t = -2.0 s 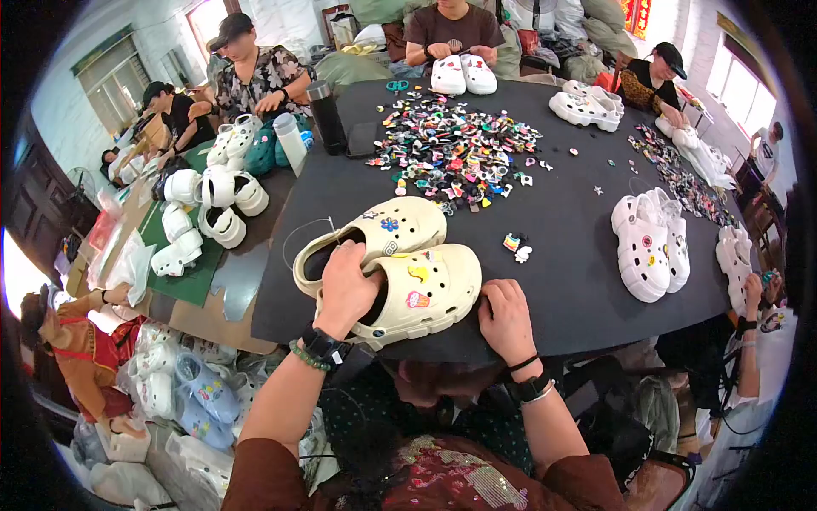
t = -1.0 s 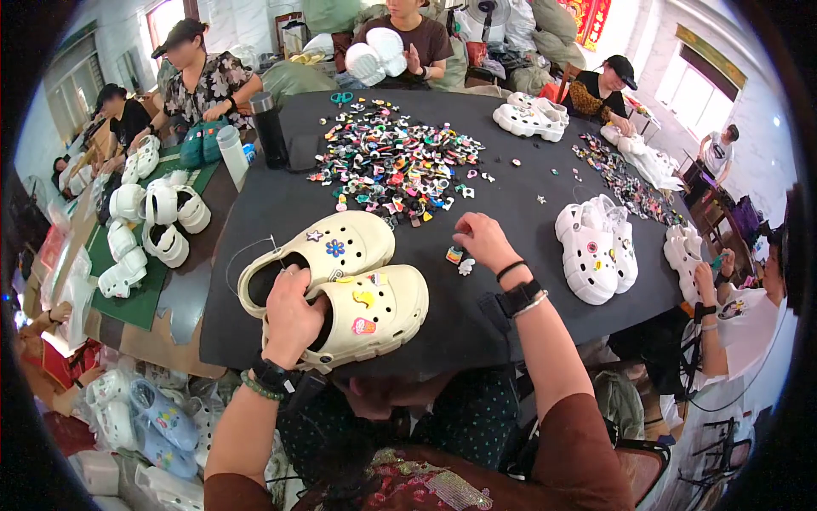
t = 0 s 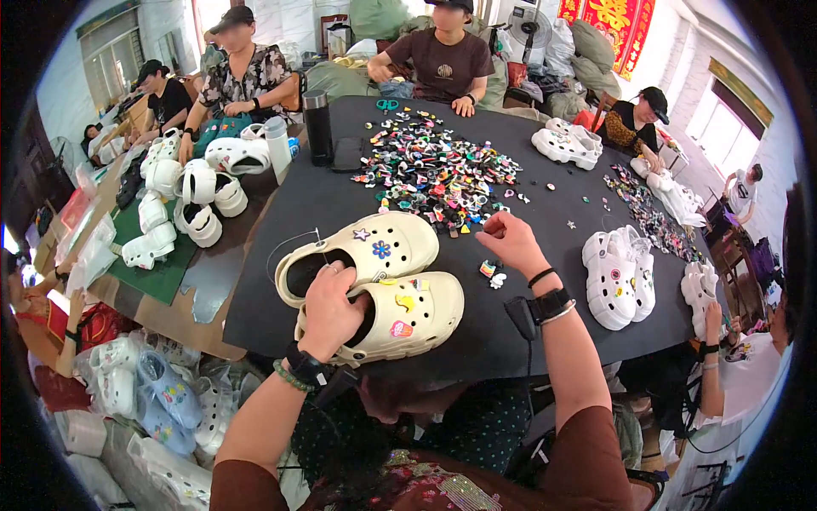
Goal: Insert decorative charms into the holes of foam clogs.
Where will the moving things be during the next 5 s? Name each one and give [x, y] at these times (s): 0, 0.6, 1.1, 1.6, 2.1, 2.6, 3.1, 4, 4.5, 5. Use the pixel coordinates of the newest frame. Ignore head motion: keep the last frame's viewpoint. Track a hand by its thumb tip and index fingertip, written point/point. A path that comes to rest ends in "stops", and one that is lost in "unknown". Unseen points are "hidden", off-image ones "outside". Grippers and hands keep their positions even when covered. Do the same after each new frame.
multicolored figure charm: [484, 227] [402, 245] stops
blue dolphin charm: hidden hidden hidden hidden hidden hidden hidden [482, 239] [429, 313] [424, 322]
left hand: [364, 296]/[358, 284] [367, 299]/[361, 285] [368, 302]/[363, 289] [367, 308]/[364, 301] [368, 302]/[361, 293] stops
right hand: [477, 237]/[488, 230] [408, 246]/[404, 237] [406, 250]/[401, 238] [404, 259]/[394, 200] [406, 253]/[406, 208] [494, 240]/[497, 233] [473, 229]/[478, 213] [486, 242]/[479, 230] [440, 313]/[426, 300] [429, 323]/[421, 308]

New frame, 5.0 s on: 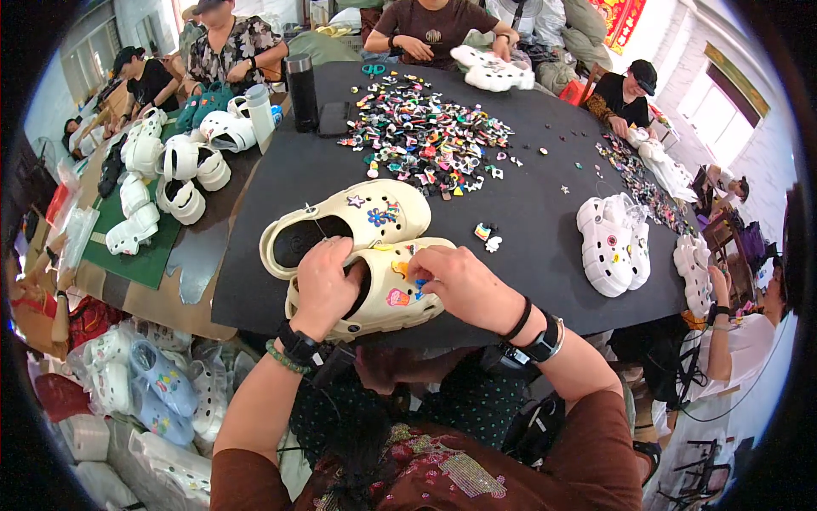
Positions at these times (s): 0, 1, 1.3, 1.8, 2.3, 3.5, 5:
pair of cream foam clogs: [365, 258] [362, 258] [364, 254] [363, 256] [360, 257] [238, 203] [219, 138]
multicolored figure charm: [394, 211] [393, 209] [392, 209] [387, 208] [379, 199] [220, 146] hidden
blue dolphin charm: [420, 287] [415, 278] [418, 275] [417, 277] [415, 277] [287, 178] hidden
left hand: [360, 266]/[351, 256] [362, 265]/[353, 259] [362, 258]/[350, 255] [356, 260]/[347, 250] [321, 278]/[302, 254] [218, 238]/[200, 242] [290, 281]/[281, 261]
right hand: [425, 288]/[416, 273] [425, 274]/[401, 207] [429, 276]/[412, 207] [493, 272]/[504, 249] [493, 279]/[496, 269] [501, 280]/[503, 271] [485, 275]/[486, 265]

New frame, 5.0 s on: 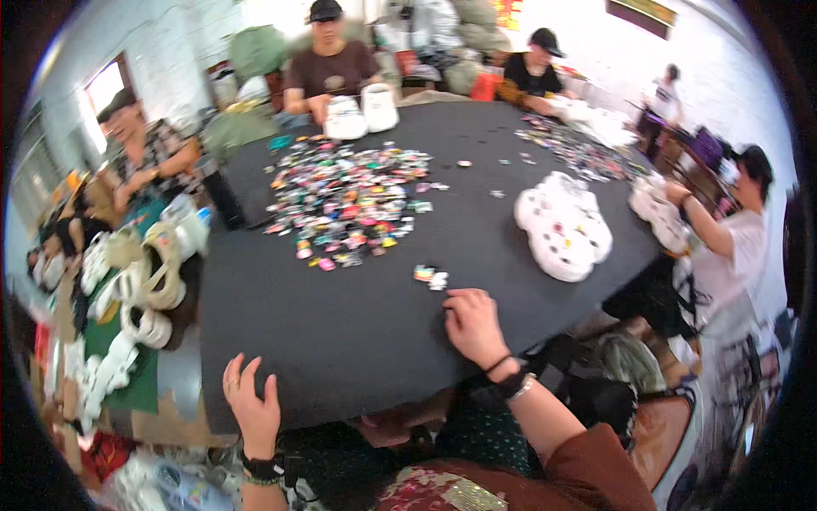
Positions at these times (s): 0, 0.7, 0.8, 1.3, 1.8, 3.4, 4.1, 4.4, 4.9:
pair of white foam clogs: [563, 225] [571, 232] [570, 232] [572, 230] [530, 226] [320, 342] stops
left hand: [272, 378]/[258, 362] [305, 371]/[295, 358] [304, 372]/[294, 359] [304, 372]/[296, 358] [302, 371]/[294, 358] [299, 359]/[297, 338] stops
right hand: [453, 314]/[451, 305] [572, 245]/[572, 207] [573, 245]/[572, 209] [574, 242]/[572, 214] [533, 242]/[534, 216] [402, 378]/[394, 328] [424, 371]/[416, 346] [458, 308]/[460, 299] [437, 259]/[439, 252]

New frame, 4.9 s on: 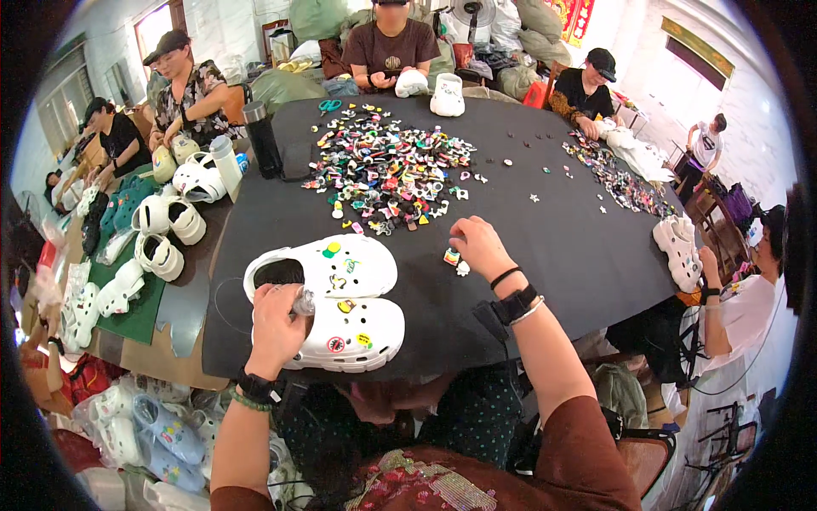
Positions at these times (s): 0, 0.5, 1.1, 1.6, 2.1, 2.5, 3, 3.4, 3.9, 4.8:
small white and pink charm: hidden hidden hidden [439, 219] [426, 226] [380, 273] [351, 320] hidden hidden [349, 321]
right hand: [454, 242]/[457, 236] [424, 228]/[429, 220] [451, 217]/[452, 209] [437, 229]/[441, 221] [431, 229]/[429, 222] [386, 276]/[378, 269] [357, 324]/[349, 317] [355, 321]/[355, 315] [357, 314]/[337, 275] [463, 226]/[462, 218]

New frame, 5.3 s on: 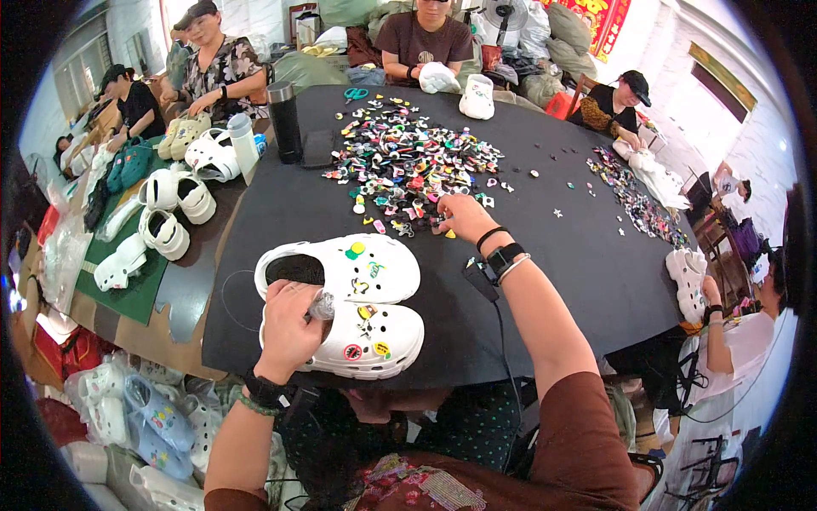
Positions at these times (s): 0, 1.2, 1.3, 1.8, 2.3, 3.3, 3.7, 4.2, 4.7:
pair of white foam clogs: [345, 305] [343, 306] [344, 306] [343, 307] [342, 307] [343, 306] [345, 306] [341, 309] [211, 263]
small white and pink charm: [365, 328] [368, 326] [369, 326] [372, 325] [373, 327] [369, 324] [368, 321] [372, 321] [226, 251]
small black and white charm: [438, 217] [380, 250] [368, 260] [360, 267] [361, 269] [359, 264] [359, 262] [354, 264] [197, 223]
left hand: [320, 310]/[325, 296] [323, 309]/[327, 293] [323, 309]/[328, 293] [324, 310]/[327, 292] [328, 311]/[332, 298] [320, 305]/[327, 292] [316, 304]/[320, 281] [315, 307]/[318, 294] [183, 276]/[180, 276]
right hand: [442, 227]/[443, 211] [391, 252]/[383, 242] [373, 263]/[366, 254] [366, 268]/[361, 266] [365, 271]/[328, 222] [438, 307]/[444, 285] [443, 314]/[445, 302] stops

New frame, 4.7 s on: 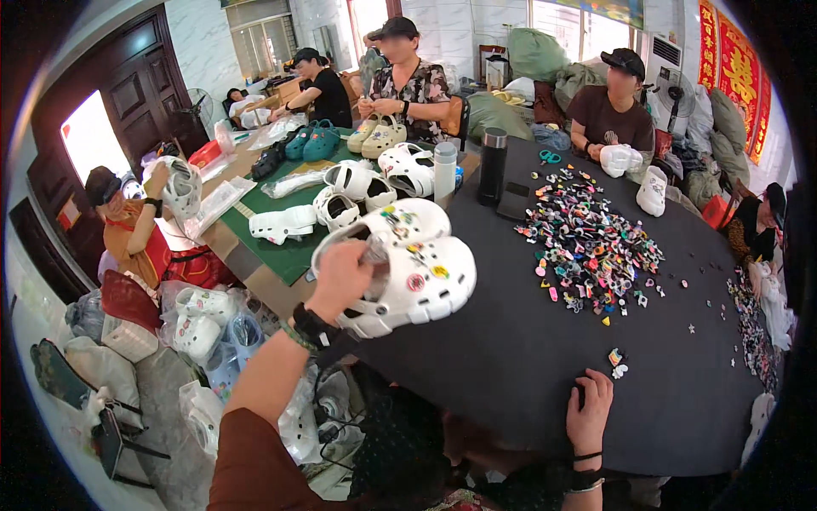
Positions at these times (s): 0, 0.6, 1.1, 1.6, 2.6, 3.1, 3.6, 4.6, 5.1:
pair of white foam clogs: [398, 264] [338, 158] [344, 174] stops
left hand: [367, 264]/[363, 262] [338, 157]/[316, 149] [359, 223]/[346, 204] [391, 298]/[381, 274] [407, 300]/[391, 284] [408, 300]/[393, 283] [332, 392]/[325, 391] outside outside
right hand: [575, 393]/[580, 382] [584, 401]/[586, 391] [578, 396]/[581, 386] [580, 387]/[581, 381] [590, 379]/[590, 371] [597, 379]/[597, 373] [589, 385]/[592, 379] [581, 382]/[585, 374] [593, 391]/[597, 382]

